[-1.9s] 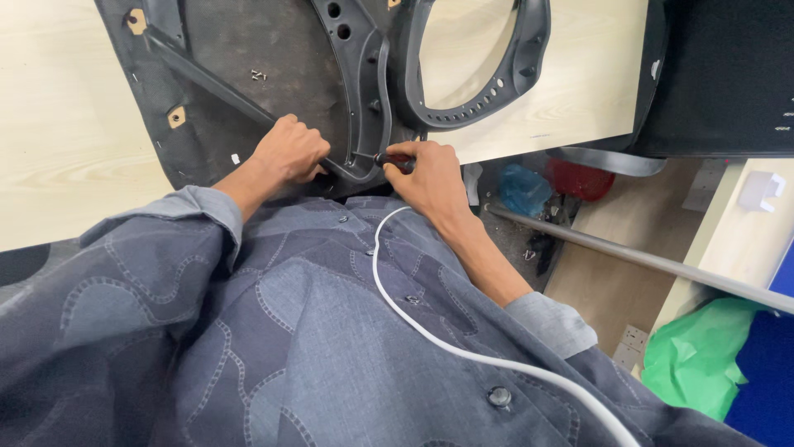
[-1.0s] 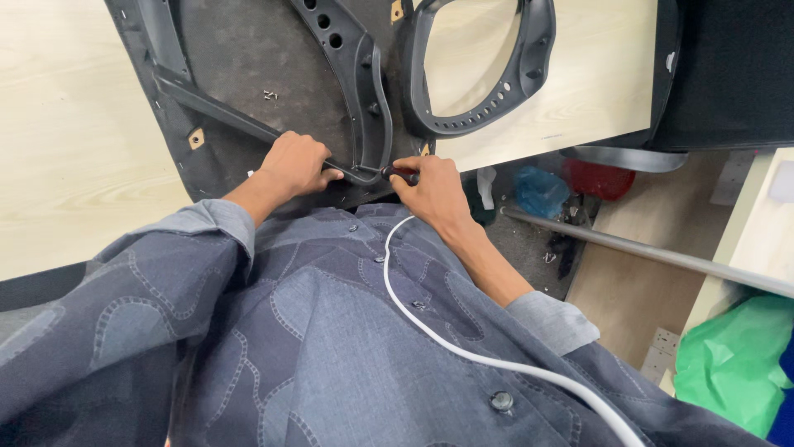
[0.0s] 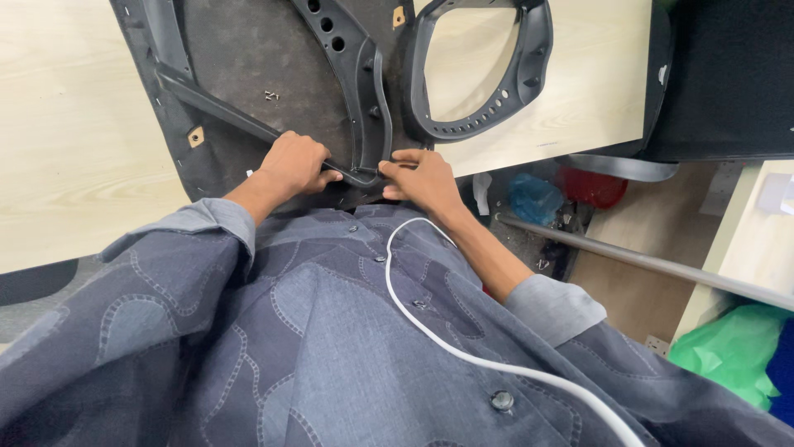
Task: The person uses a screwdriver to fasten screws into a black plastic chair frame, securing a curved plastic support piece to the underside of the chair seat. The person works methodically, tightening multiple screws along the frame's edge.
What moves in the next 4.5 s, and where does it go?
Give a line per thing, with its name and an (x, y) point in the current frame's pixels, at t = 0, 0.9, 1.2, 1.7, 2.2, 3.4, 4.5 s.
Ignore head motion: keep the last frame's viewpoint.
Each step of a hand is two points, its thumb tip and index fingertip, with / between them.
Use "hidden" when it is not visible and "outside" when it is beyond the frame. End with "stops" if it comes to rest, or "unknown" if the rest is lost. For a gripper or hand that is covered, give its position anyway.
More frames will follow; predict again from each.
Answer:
red and black screwdriver: (392, 168) (395, 169) (394, 167) (376, 172) (388, 171) stops
right hand: (388, 167)/(397, 162) (383, 171)/(399, 158) (389, 172)/(398, 163) (392, 186)/(373, 168) (382, 179)/(386, 159) (371, 182)/(376, 164) (388, 177)/(377, 160)

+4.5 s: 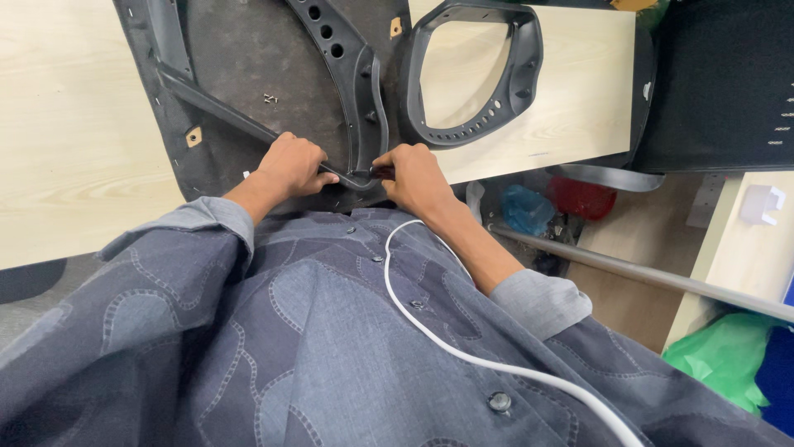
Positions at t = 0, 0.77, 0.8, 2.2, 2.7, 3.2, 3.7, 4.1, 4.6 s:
right hand: (387, 180)/(376, 163) (386, 184)/(380, 166) (389, 184)/(379, 165) (383, 178)/(386, 161) (381, 162)/(388, 166) (393, 186)/(389, 146) (382, 178)/(390, 155) (374, 172)/(391, 166) (386, 180)/(389, 159)

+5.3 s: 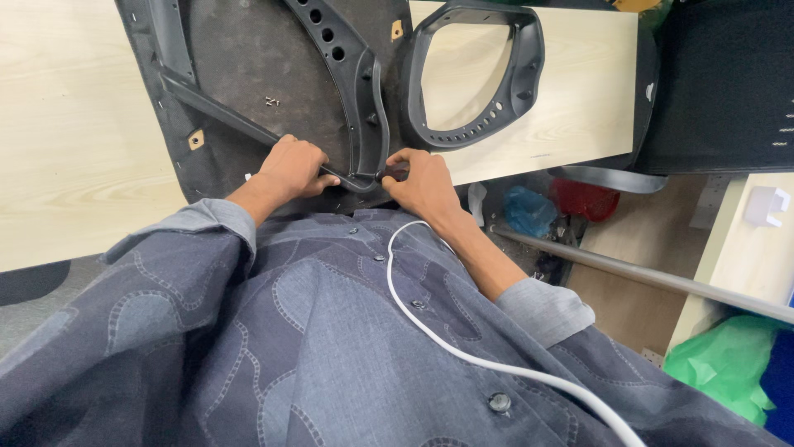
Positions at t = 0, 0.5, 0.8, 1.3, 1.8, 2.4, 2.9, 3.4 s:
black plastic armrest frame with holes: (274, 82) (275, 81) (276, 79) (283, 68) (273, 69) (255, 68) (250, 73) (244, 79)
left hand: (338, 184)/(316, 176) (338, 185)/(317, 174) (339, 184)/(321, 172) (343, 182)/(327, 165) (338, 177)/(319, 174) (335, 181)/(329, 165) (324, 182)/(326, 174) (326, 179)/(326, 172)
right hand: (387, 179)/(391, 163) (387, 174)/(390, 176) (392, 180)/(389, 154) (402, 166)/(401, 161) (397, 161)/(400, 166) (388, 173)/(398, 162) (388, 180)/(385, 163) (388, 180)/(386, 162)

